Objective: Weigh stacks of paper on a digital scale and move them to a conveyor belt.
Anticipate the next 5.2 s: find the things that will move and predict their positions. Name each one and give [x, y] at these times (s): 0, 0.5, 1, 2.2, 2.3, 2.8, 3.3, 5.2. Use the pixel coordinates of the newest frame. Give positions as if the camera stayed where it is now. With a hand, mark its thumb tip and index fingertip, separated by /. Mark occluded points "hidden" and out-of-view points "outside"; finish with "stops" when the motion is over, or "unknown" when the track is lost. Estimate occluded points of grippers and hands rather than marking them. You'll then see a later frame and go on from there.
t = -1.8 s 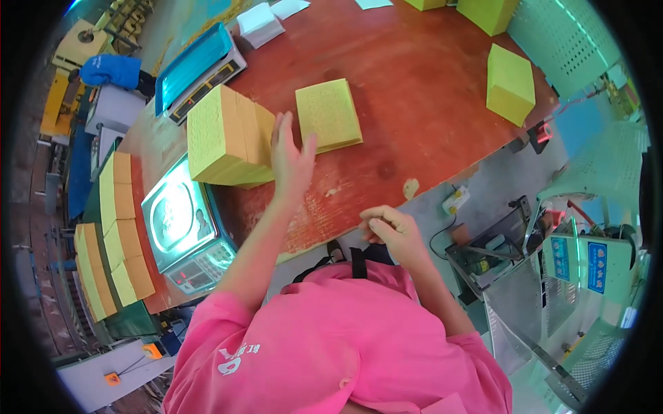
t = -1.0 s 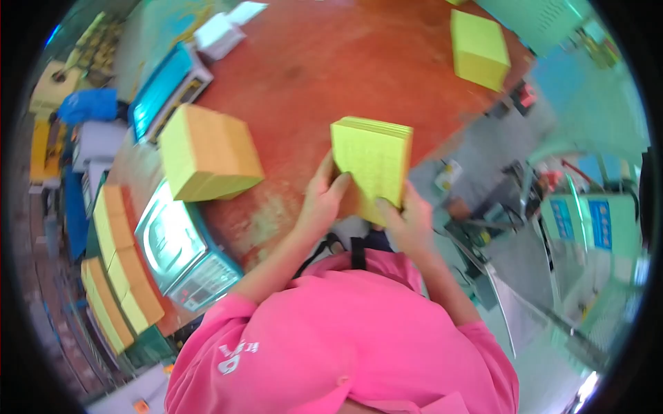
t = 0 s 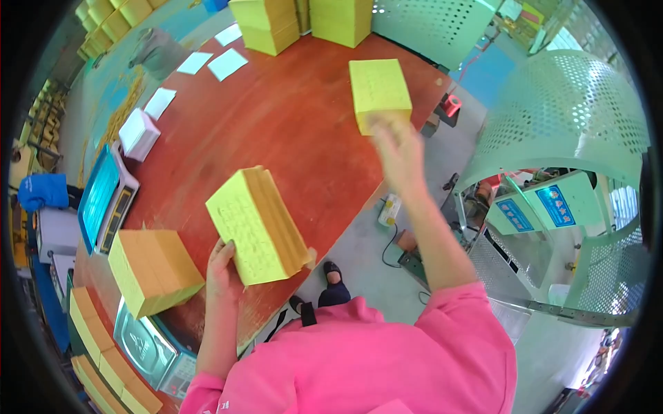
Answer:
thin stack of yellow paper: [257, 226] [232, 176] [205, 241] [239, 305] [232, 301] [292, 221] [288, 223] [237, 280]
medium stack of yellow paper: [379, 95] [374, 106] [305, 206] [333, 219] [333, 219] [333, 219] [332, 224] [250, 270]
left hand: [234, 243]/[239, 225] [213, 196]/[226, 176] [184, 270]/[191, 251] [234, 335]/[235, 315] [222, 322]/[225, 300] [261, 211]/[266, 201] [261, 213]/[264, 205] [241, 280]/[232, 260]
right hand: [375, 132]/[373, 119] [375, 87]/[380, 79] [335, 187]/[349, 177] [292, 330]/[288, 311] [289, 331]/[284, 309] [305, 273]/[306, 272] [308, 269]/[311, 270] [268, 270]/[270, 226]

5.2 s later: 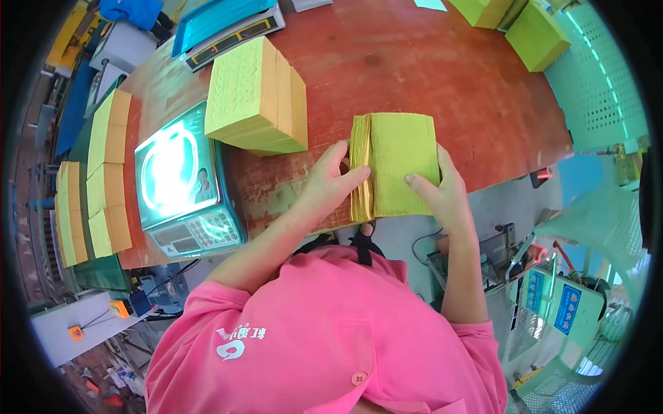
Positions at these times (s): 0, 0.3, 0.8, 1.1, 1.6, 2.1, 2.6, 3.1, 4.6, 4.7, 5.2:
thin stack of yellow paper: [360, 168] [372, 138] [157, 170] [209, 228] [231, 217] [241, 193] [407, 170] [423, 142] [432, 164] stops
medium stack of yellow paper: [402, 166] [411, 166] [358, 164] [326, 177] [324, 173] [324, 147] [324, 147] [338, 134] [328, 164] stops
thick stack of yellow paper: [110, 230] [110, 230] [110, 230] [110, 230] [110, 230] [110, 230] [110, 230] [110, 230] [114, 235] [120, 238] [125, 259]
left hand: [367, 170]/[363, 147] [370, 168]/[368, 129] [122, 198]/[116, 159] [162, 245]/[165, 206] [188, 227]/[200, 192] [179, 201]/[201, 158] [337, 179]/[337, 135] [377, 180]/[365, 137] [110, 216]/[104, 209] [114, 218]/[107, 210] [134, 267]/[116, 248]
right hand: [408, 178]/[426, 143] [412, 183]/[410, 147] [397, 176]/[374, 153] [374, 176]/[356, 153] [373, 173]/[387, 141] [374, 158]/[391, 130] [431, 189]/[430, 163] [454, 152]/[442, 135] [109, 214]/[104, 207] [111, 217]/[107, 212] [173, 276]/[170, 268]

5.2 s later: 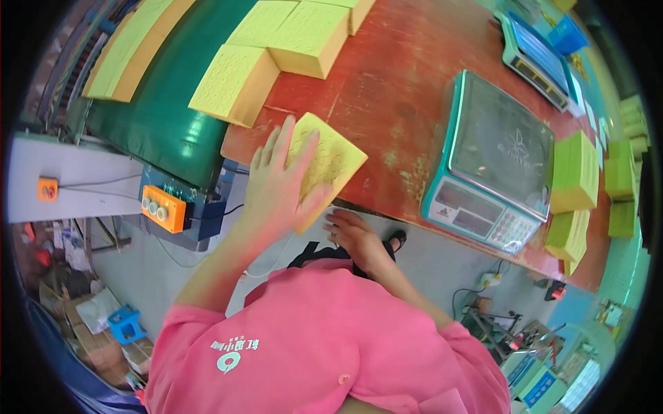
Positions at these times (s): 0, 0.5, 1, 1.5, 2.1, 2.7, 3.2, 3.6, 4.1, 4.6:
thick stack of yellow paper: [323, 166] [421, 154] [529, 131] [523, 130] [521, 131] [534, 173] stops
thick stack of yellow paper: [311, 39] [311, 39] [311, 39] [311, 39] [311, 39] [314, 39] [358, 94] [352, 176] [340, 194] [421, 188]
left hand: [319, 185]/[315, 134] [364, 142]/[391, 126] [480, 121]/[494, 128] [489, 116]/[478, 108] [502, 122]/[495, 105] [326, 30]/[296, 13] [360, 120]/[361, 86] [305, 200]/[285, 170] [315, 210]/[309, 188] [356, 229]/[378, 180]
right hand: [342, 227]/[334, 211] [439, 225]/[453, 189] [530, 165]/[548, 128] [553, 154]/[563, 127] [541, 157]/[550, 131] [467, 146]/[461, 125] [395, 114]/[393, 87] [373, 168]/[376, 148] [364, 192]/[374, 175] [500, 204]/[485, 167]

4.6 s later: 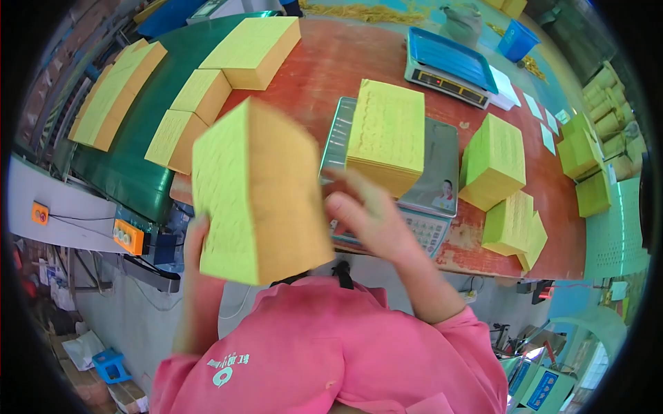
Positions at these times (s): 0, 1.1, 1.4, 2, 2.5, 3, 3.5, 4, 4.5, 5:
thick stack of yellow paper: [386, 137] [386, 137] [386, 137] [386, 137] [386, 137] [386, 137] [386, 137] [372, 186] [405, 198] [541, 218]
thick stack of yellow paper: [259, 194] [391, 95] [390, 99] [390, 99] [390, 99] [390, 99] [390, 99] [390, 116] [428, 139] [581, 193]
left hand: [205, 221]/[231, 192] [363, 68]/[369, 81] [343, 79]/[361, 84] [299, 112]/[320, 109] [257, 170]/[285, 164] [277, 170]/[306, 174] [282, 116]/[299, 108] [334, 133]/[351, 131] [362, 83]/[383, 99] [490, 131]/[489, 107]
right hand: [332, 195]/[331, 170] [433, 112]/[420, 109] [441, 110]/[422, 107] [444, 176]/[426, 158] [455, 228]/[429, 215] [450, 230]/[423, 221] [442, 208]/[424, 198] [421, 154]/[416, 140] [409, 211]/[396, 205] [525, 226]/[508, 213]

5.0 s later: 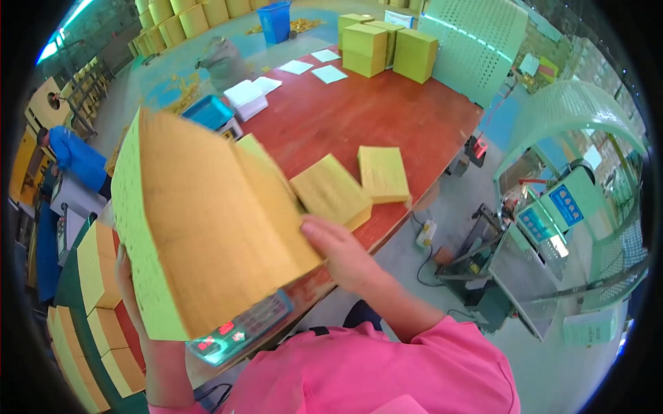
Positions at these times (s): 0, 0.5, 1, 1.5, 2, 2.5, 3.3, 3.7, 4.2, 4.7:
thick stack of yellow paper: [280, 223] [417, 116] [432, 93] [419, 74] [400, 56] [332, 121] hidden hidden hidden hidden
thick stack of yellow paper: [186, 228] [399, 91] [443, 52] [411, 49] [414, 42] [324, 97] hidden hidden hidden hidden
thick stack of yellow paper: [99, 296] [99, 296] [99, 296] [99, 296] [99, 296] [99, 296] [96, 292] [106, 287] [131, 337] [163, 384]
left hand: [136, 270]/[140, 231] [387, 89]/[384, 97] [416, 99]/[414, 70] [410, 77]/[414, 56] [424, 71]/[432, 52] [171, 290]/[151, 267] [107, 307]/[99, 299] [112, 289]/[105, 285] [144, 343]/[132, 334] [174, 376]/[153, 361]
right hand: [301, 226]/[287, 226] [417, 117]/[407, 118] [413, 137]/[416, 133] [403, 102]/[404, 99] [415, 102]/[412, 100] [245, 217]/[242, 219] [100, 273]/[94, 266] [106, 275]/[102, 269] [137, 322]/[129, 313] [226, 384]/[220, 376]

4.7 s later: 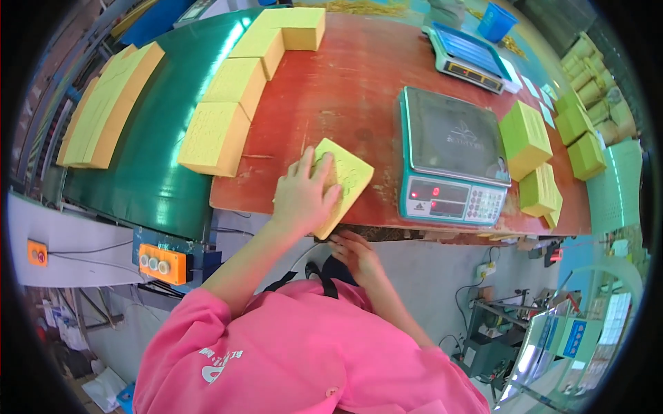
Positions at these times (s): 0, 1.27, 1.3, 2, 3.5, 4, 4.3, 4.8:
thick stack of yellow paper: [337, 186] [476, 114] [476, 113] [487, 109] [475, 117] [473, 117] [469, 118] [494, 115]
left hand: [336, 189]/[330, 155] [418, 152]/[430, 158] [412, 156]/[419, 159] [462, 146]/[467, 124] [455, 80]/[451, 77] [453, 82]/[448, 80] [452, 84]/[448, 81] [479, 116]/[492, 98]
right hand: [349, 240]/[345, 228] [481, 152]/[485, 122] [484, 153]/[490, 122] [486, 172]/[497, 151] [484, 158]/[487, 145] [486, 159]/[490, 147] [464, 157]/[464, 135] [462, 168]/[459, 142]

